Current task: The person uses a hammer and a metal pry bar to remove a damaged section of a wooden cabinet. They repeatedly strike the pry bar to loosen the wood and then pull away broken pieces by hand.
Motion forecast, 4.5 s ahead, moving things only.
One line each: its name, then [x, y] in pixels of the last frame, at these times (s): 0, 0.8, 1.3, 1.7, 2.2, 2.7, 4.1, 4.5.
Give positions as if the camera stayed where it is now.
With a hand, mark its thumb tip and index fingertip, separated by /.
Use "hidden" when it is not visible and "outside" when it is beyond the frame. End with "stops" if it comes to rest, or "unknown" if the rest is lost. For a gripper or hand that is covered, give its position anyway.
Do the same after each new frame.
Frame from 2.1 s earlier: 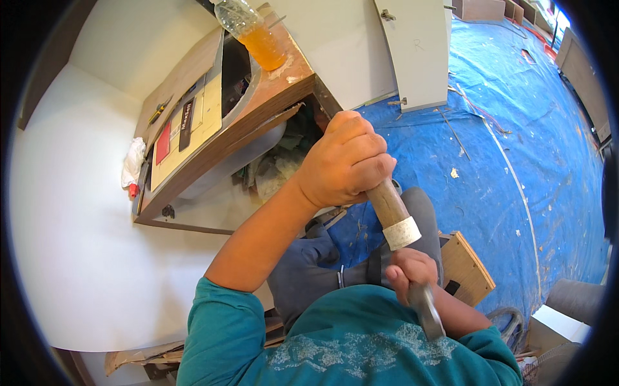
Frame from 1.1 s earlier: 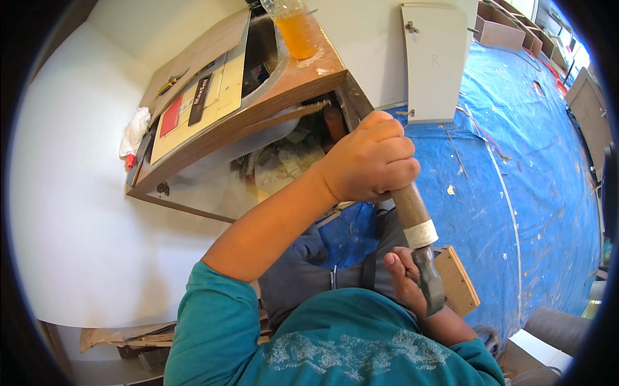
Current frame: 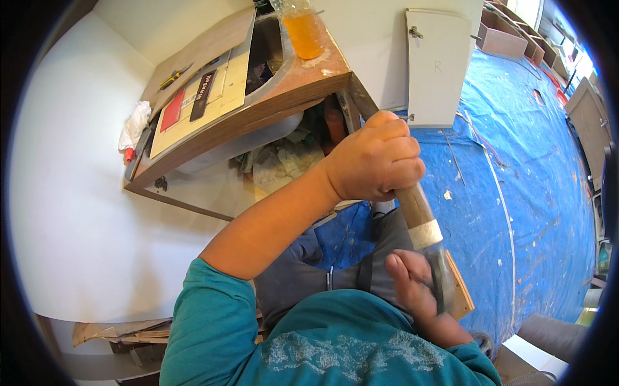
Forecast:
wooden-handled chisel with white end cap: [411, 199] [410, 198] [410, 200] [409, 197] [407, 197] [421, 195] [398, 216] [407, 212]
steel claw hammer with teal grip: [434, 282] [431, 280] [436, 316] [425, 281] [430, 316] [447, 260] [447, 242] [447, 240]
left hand: [413, 181]/[416, 173] [413, 179]/[413, 173] [413, 180]/[413, 172] [416, 176]/[407, 172] [414, 175]/[407, 171] [414, 181]/[421, 173] [398, 195]/[400, 189] [403, 193]/[407, 188]
right hand: [394, 267]/[398, 276] [395, 259]/[395, 272] [394, 267]/[394, 275] [384, 257]/[387, 270] [389, 264]/[388, 272] [412, 248]/[409, 267] [418, 237]/[411, 256] [420, 240]/[411, 253]

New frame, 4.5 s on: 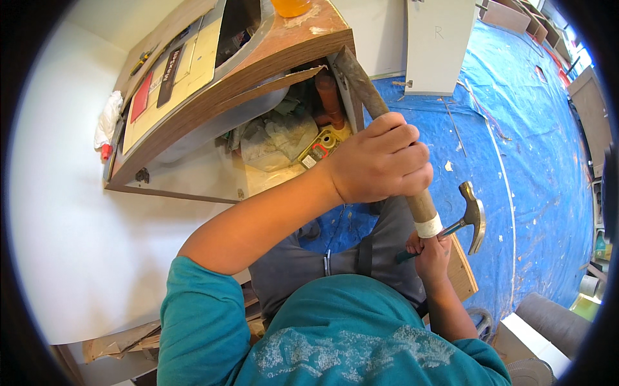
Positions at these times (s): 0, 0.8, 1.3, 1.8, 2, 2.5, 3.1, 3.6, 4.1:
wooden-handled chisel with white end cap: [419, 202] [430, 201] [428, 203] [429, 203] [430, 203] [410, 206] [398, 214] [402, 215] [393, 214]
steel claw hammer with teal grip: [457, 226] [465, 220] [465, 220] [473, 230] [467, 257] [441, 285] [438, 261] [432, 261] [435, 294]
right hand: [427, 224]/[417, 237] [423, 225]/[424, 238] [425, 225]/[423, 240] [422, 232]/[423, 250] [428, 243]/[424, 261] [405, 260]/[406, 270] [411, 240]/[408, 253] [401, 241]/[405, 254] [390, 269]/[403, 278]

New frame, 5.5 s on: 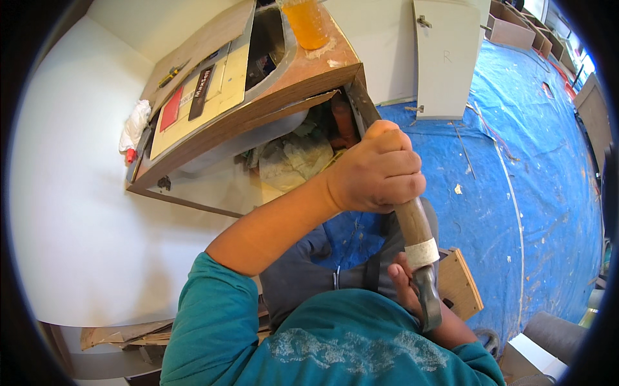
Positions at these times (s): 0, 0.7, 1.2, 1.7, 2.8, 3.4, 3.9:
wooden-handled chisel with white end cap: [410, 214] [410, 212] [409, 211] [407, 212] [337, 268] [310, 267] [315, 268]
steel claw hammer with teal grip: [425, 294] [429, 304] [420, 289] [420, 287] [416, 85] [371, 64] [375, 70]
left hand: [417, 193]/[418, 185] [414, 194]/[418, 185] [415, 192]/[418, 183] [410, 191]/[413, 184] [349, 247]/[345, 252] [327, 249]/[321, 253] [330, 250]/[325, 255]
right hand: [387, 272]/[394, 278] [384, 274]/[393, 281] [386, 266]/[389, 268] [387, 264]/[387, 263] [369, 120]/[380, 110] [350, 90]/[366, 85] [363, 93]/[369, 88]

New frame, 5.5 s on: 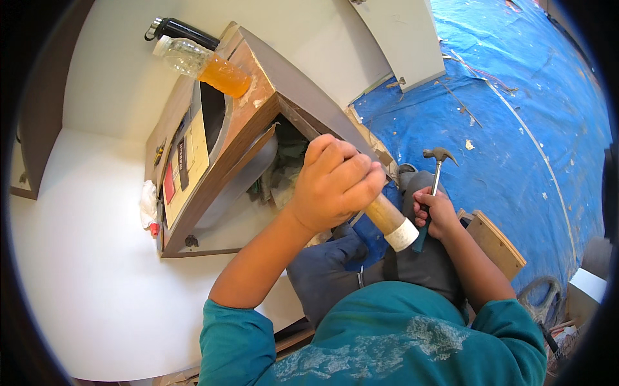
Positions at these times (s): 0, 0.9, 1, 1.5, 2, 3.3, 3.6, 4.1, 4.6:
wooden-handled chisel with white end cap: [377, 207] [393, 198] [397, 198] [399, 197] [398, 196] [387, 195] [386, 197] [385, 199] [382, 201]
steel claw hammer with teal grip: [436, 180] [433, 180] [433, 180] [434, 177] [433, 175] [444, 260] [445, 257] [441, 261] [436, 262]
left hand: [374, 178]/[381, 172] [384, 175]/[388, 166] [386, 173]/[390, 162] [387, 172]/[391, 160] [385, 170]/[387, 161] [380, 170]/[383, 159] [379, 168]/[380, 160] [379, 170]/[379, 168] [379, 165]/[378, 166]
right hand: [418, 195]/[419, 195] [416, 195]/[417, 196] [416, 194]/[417, 195] [417, 195]/[417, 195] [417, 194]/[417, 195] [402, 255]/[411, 259] [404, 250]/[412, 253] [404, 252]/[411, 256] [400, 257]/[405, 252]

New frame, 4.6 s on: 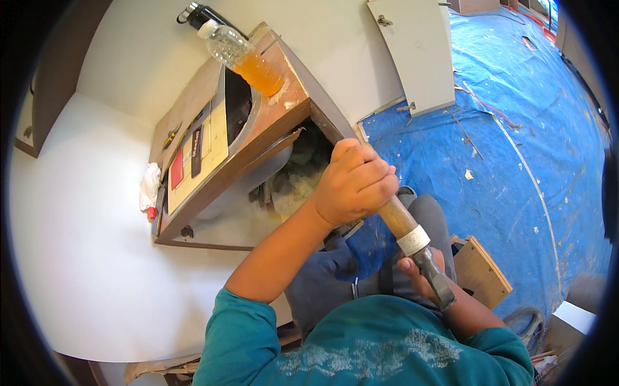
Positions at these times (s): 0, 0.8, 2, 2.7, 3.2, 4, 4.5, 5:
wooden-handled chisel with white end cap: [393, 212] [413, 200] [411, 198] [429, 266] [375, 270] [410, 274] [416, 221] [422, 218]
steel claw hammer with teal grip: [430, 277] [459, 271] [459, 282] [485, 263] [472, 294] [474, 284] [475, 276] [475, 276]
left hand: [394, 180]/[394, 180] [406, 174]/[408, 167] [401, 180]/[407, 165] [426, 253]/[435, 243] [387, 253]/[388, 254] [404, 263]/[417, 251] [306, 113]/[302, 97] [307, 104]/[304, 97]
right hand: [398, 270]/[402, 265] [424, 255]/[418, 261] [415, 264]/[412, 265] [475, 274]/[476, 284] [462, 301]/[464, 307] [403, 284]/[401, 275] [409, 257]/[409, 247] [414, 253]/[413, 243]

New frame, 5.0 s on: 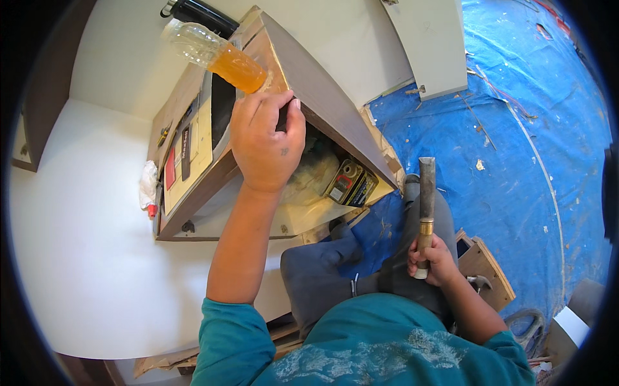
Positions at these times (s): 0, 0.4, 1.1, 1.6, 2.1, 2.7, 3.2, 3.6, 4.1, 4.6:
wooden-handled chisel with white end cap: [427, 220] [428, 220] [396, 209] [395, 207] [397, 204] [399, 204] [401, 201] [427, 189] [420, 44] [289, 134]
left hand: [293, 101]/[289, 94] [289, 104]/[285, 93] [295, 122]/[290, 104] [289, 112]/[275, 106] [281, 122]/[275, 101] [284, 119]/[275, 105] [284, 116]/[272, 105] [297, 114]/[271, 105] [300, 122]/[268, 117] [328, 192]/[297, 152]
right hand: [416, 257]/[416, 246] [416, 255]/[415, 246] [392, 230]/[390, 225] [392, 231]/[390, 226] [394, 228]/[392, 225] [395, 225]/[394, 224] [397, 224]/[396, 223] [419, 210]/[415, 195] [418, 53]/[434, 64] [268, 140]/[280, 158]

